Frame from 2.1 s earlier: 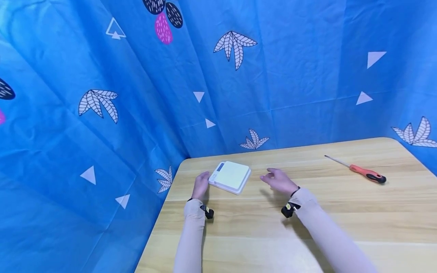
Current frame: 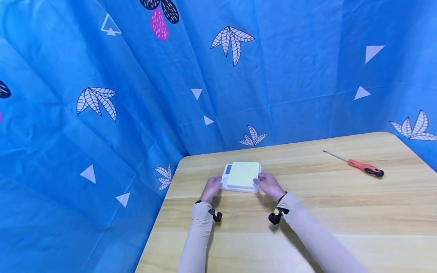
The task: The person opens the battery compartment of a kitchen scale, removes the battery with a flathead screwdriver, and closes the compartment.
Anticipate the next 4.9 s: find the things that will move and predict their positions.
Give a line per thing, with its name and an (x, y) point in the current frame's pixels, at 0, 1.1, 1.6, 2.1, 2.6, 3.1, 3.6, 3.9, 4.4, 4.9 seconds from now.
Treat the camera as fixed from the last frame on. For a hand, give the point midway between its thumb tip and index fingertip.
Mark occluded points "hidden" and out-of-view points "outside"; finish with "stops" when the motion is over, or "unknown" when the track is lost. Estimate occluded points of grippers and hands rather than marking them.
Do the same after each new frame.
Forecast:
white kitchen scale: (241, 177) (262, 181) (262, 181) (262, 181) (263, 182) (266, 185) (270, 189) (273, 190) (279, 191) (279, 191)
left hand: (219, 178) (239, 187) (232, 170) (240, 169) (241, 174) (242, 185) (248, 193) (253, 197) (262, 205) (262, 203)
right hand: (255, 183) (277, 178) (285, 187) (280, 191) (282, 188) (288, 183) (291, 178) stops

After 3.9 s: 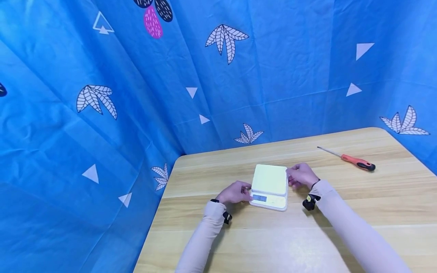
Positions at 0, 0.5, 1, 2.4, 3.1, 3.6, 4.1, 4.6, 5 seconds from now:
white kitchen scale: (269, 187) (275, 187) (275, 187) (275, 187) (275, 187) (274, 184) (273, 177) (272, 169) (271, 167)
left hand: (250, 194) (259, 202) (259, 199) (254, 184) (256, 184) (256, 182) (254, 175) (252, 167) (254, 169)
right hand: (286, 173) (285, 171) (286, 172) (286, 178) (286, 181) (286, 176) (286, 170) (286, 161) (286, 165)

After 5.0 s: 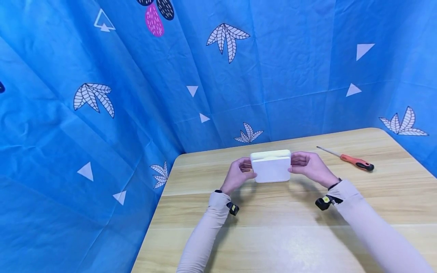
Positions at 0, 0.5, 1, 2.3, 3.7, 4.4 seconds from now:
white kitchen scale: (271, 166) (272, 168) (273, 174) (275, 188) stops
left hand: (254, 168) (254, 172) (255, 178) (258, 193) (248, 172) (256, 170)
right hand: (286, 164) (287, 168) (286, 175) (286, 190) (293, 197) (294, 213)

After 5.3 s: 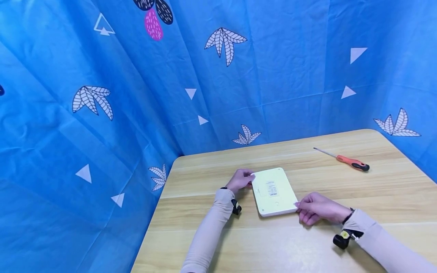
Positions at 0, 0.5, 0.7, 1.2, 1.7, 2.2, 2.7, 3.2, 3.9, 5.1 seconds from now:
small white battery cover: (264, 192) (266, 194) (267, 195) (271, 197) (276, 197) stops
left hand: (253, 177) (251, 182) (250, 184) (252, 190) (256, 193) (257, 193) (254, 186) stops
right hand: (294, 211) (299, 203) (299, 199) (299, 187) (297, 179) (296, 177) (295, 176) (294, 176) (290, 173) (279, 200)

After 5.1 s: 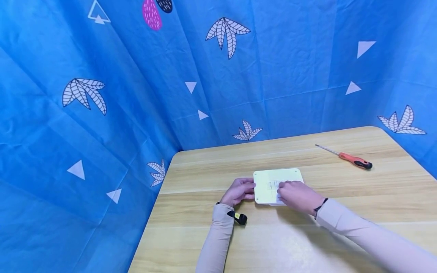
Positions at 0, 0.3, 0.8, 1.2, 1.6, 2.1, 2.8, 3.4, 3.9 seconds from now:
small white battery cover: (279, 193) (278, 193) (279, 192) (278, 190) (277, 188) (277, 187) (291, 183) (316, 189) (321, 199)
right hand: (281, 198) (284, 199) (284, 200) (281, 200) (278, 197) (282, 191) (293, 182) (319, 190) (324, 200)

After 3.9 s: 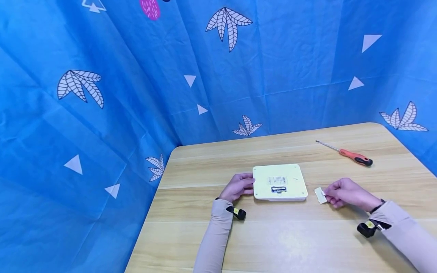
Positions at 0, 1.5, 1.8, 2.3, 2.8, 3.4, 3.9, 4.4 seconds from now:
right hand: (324, 197) (328, 205) (329, 204) (348, 177) (369, 163) (363, 162) (358, 162) (353, 151)

